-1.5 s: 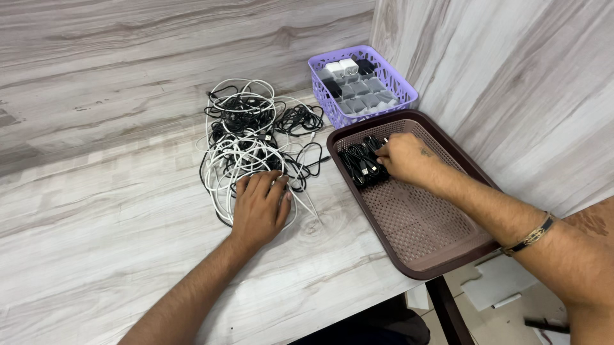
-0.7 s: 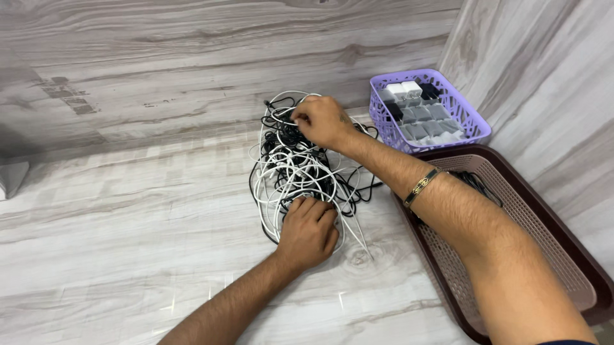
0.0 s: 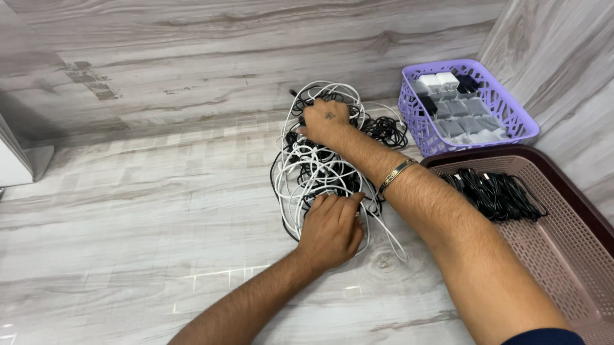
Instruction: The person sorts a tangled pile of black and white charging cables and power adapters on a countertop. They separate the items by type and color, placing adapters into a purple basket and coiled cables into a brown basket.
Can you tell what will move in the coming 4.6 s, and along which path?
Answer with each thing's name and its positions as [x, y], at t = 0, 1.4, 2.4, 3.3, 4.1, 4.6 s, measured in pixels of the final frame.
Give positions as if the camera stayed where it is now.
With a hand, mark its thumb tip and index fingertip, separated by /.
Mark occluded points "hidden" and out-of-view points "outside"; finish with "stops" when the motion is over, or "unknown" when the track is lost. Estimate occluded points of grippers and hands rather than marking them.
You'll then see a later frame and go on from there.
bundled black USB cable: [309, 119] [452, 145] [447, 192] hidden [489, 254] [489, 254]
white charging cable: hidden hidden hidden [341, 195] [420, 208] [428, 273]
left hand: [355, 224]/[361, 194] [363, 227]/[370, 211] [402, 251]/[407, 223] [318, 176]/[317, 169] [348, 229]/[349, 221] [383, 247]/[382, 236]
right hand: [304, 132]/[315, 124] [461, 153]/[449, 149] [459, 174]/[466, 157] [329, 184]/[333, 172] [510, 201]/[486, 186] [520, 335]/[513, 311]

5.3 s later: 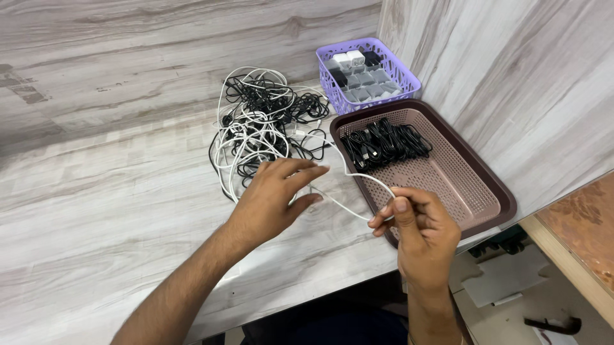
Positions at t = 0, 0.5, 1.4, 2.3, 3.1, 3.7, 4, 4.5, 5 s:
white charging cable: [355, 187] [363, 195] [337, 177] [361, 169] [433, 176] [381, 214] [405, 180] [362, 197] [344, 201]
left hand: [321, 196]/[323, 163] [345, 183]/[353, 169] [317, 135]/[326, 130] [321, 225]/[308, 223] [281, 111]/[289, 100] [342, 158]/[367, 128] [308, 170]/[308, 166] [321, 177]/[331, 187] [342, 223]/[342, 192]
right hand: [399, 203]/[392, 193] [408, 207]/[403, 199] [357, 198]/[359, 181] [394, 181]/[380, 184] outside/[612, 238] [368, 203]/[370, 186] [428, 174]/[424, 167] [373, 174]/[385, 160] [349, 177]/[363, 159]

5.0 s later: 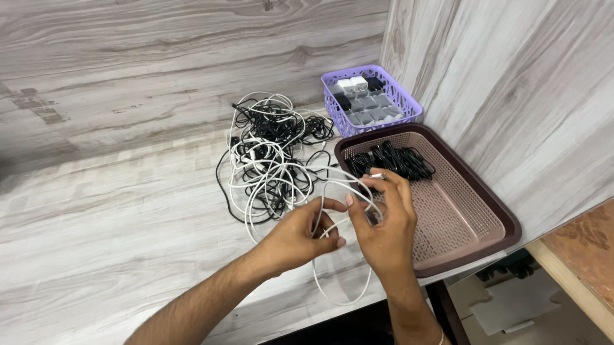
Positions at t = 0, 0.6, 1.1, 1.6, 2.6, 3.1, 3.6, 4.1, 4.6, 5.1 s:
white charging cable: [345, 220] [345, 218] [350, 221] [341, 233] [355, 194] [330, 201] [319, 219] [267, 195] [222, 158] [290, 187]
left hand: [343, 242]/[343, 212] [311, 186]/[323, 185] [319, 202]/[330, 191] [321, 197]/[331, 185] [323, 205]/[327, 206] [305, 198]/[314, 188] [307, 212]/[294, 238] [202, 147]/[211, 176] [110, 127]/[144, 152] [271, 164]/[285, 182]
right hand: [350, 197]/[362, 180] [350, 195]/[352, 183] [377, 188]/[379, 181] [347, 218]/[362, 169] [383, 201]/[389, 195] [327, 209]/[336, 175] [330, 206]/[326, 223] [310, 218]/[315, 198] [326, 206]/[329, 187] [305, 246]/[305, 213]

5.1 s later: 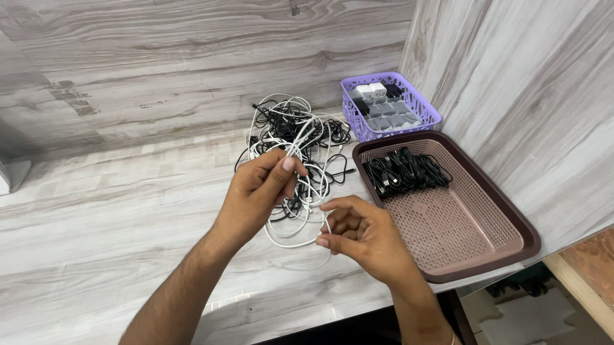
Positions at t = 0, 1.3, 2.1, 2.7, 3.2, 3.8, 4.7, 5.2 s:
white charging cable: [307, 182] [327, 214] [341, 214] [332, 187] [322, 217] [330, 201] [427, 228] [433, 225]
left hand: [290, 159]/[302, 178] [308, 172]/[311, 200] [325, 187]/[321, 215] [323, 193]/[297, 220] [321, 188]/[312, 213] [309, 170]/[319, 186] [424, 195]/[415, 176] [409, 208]/[413, 196]
right hand: [319, 241]/[319, 209] [342, 226]/[348, 222] [374, 212]/[351, 215] [370, 200]/[381, 178] [350, 206]/[346, 190] [372, 202]/[352, 187] [438, 216]/[433, 191] [458, 179]/[455, 167]

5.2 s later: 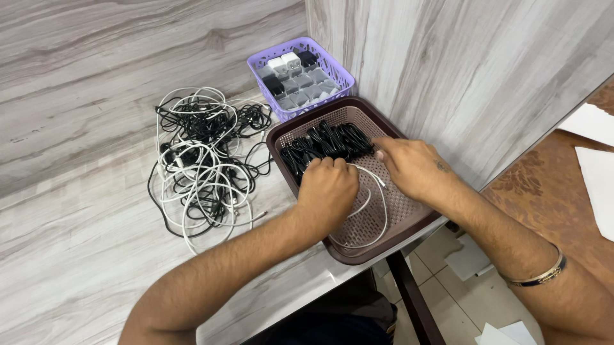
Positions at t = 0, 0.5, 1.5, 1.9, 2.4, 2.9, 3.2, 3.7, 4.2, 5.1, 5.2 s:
white charging cable: [363, 206] [354, 196] [364, 205] [369, 205] [367, 207] [384, 179] [386, 170] [383, 168] [372, 203] [352, 209] [342, 212]
left hand: [337, 193]/[339, 181] [352, 220]/[347, 212] [341, 221]/[335, 198] [341, 192]/[340, 183] [347, 206]/[350, 147] [361, 167]/[362, 150] [368, 177]/[368, 139] [354, 161]/[353, 158] [335, 229]/[362, 179] [293, 176]/[312, 163] [259, 178]/[276, 166]
right hand: [378, 154]/[375, 142] [365, 194]/[367, 175] [364, 201]/[374, 165] [370, 197]/[376, 159] [379, 192]/[377, 178] [404, 155]/[393, 132] [389, 175]/[376, 163] [381, 191]/[388, 194] [381, 218]/[368, 195] [369, 168]/[361, 156] [348, 170]/[343, 160]

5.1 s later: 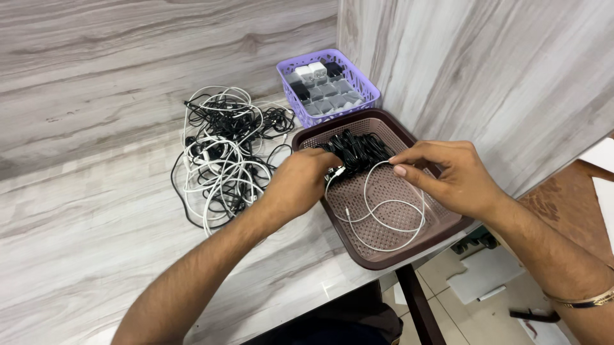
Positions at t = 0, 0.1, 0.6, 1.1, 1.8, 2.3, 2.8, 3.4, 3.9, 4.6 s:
white charging cable: [382, 209] [375, 211] [369, 216] stops
white charging cable: hidden hidden [260, 217] [250, 188] [151, 141] [203, 167] [308, 84] [319, 138] [288, 146] [256, 167]
left hand: [318, 174]/[338, 163] [286, 172]/[304, 163] [258, 252]/[251, 233] [243, 196]/[235, 185] [42, 103]/[108, 129] outside [160, 118]/[174, 123] [267, 165]/[273, 150] [270, 194]/[271, 142] [207, 139]/[242, 122]
right hand: [397, 172]/[390, 160] [377, 172]/[372, 162] [289, 235]/[284, 216] [261, 203]/[273, 197] [231, 180]/[232, 133] [257, 89]/[272, 94] unknown

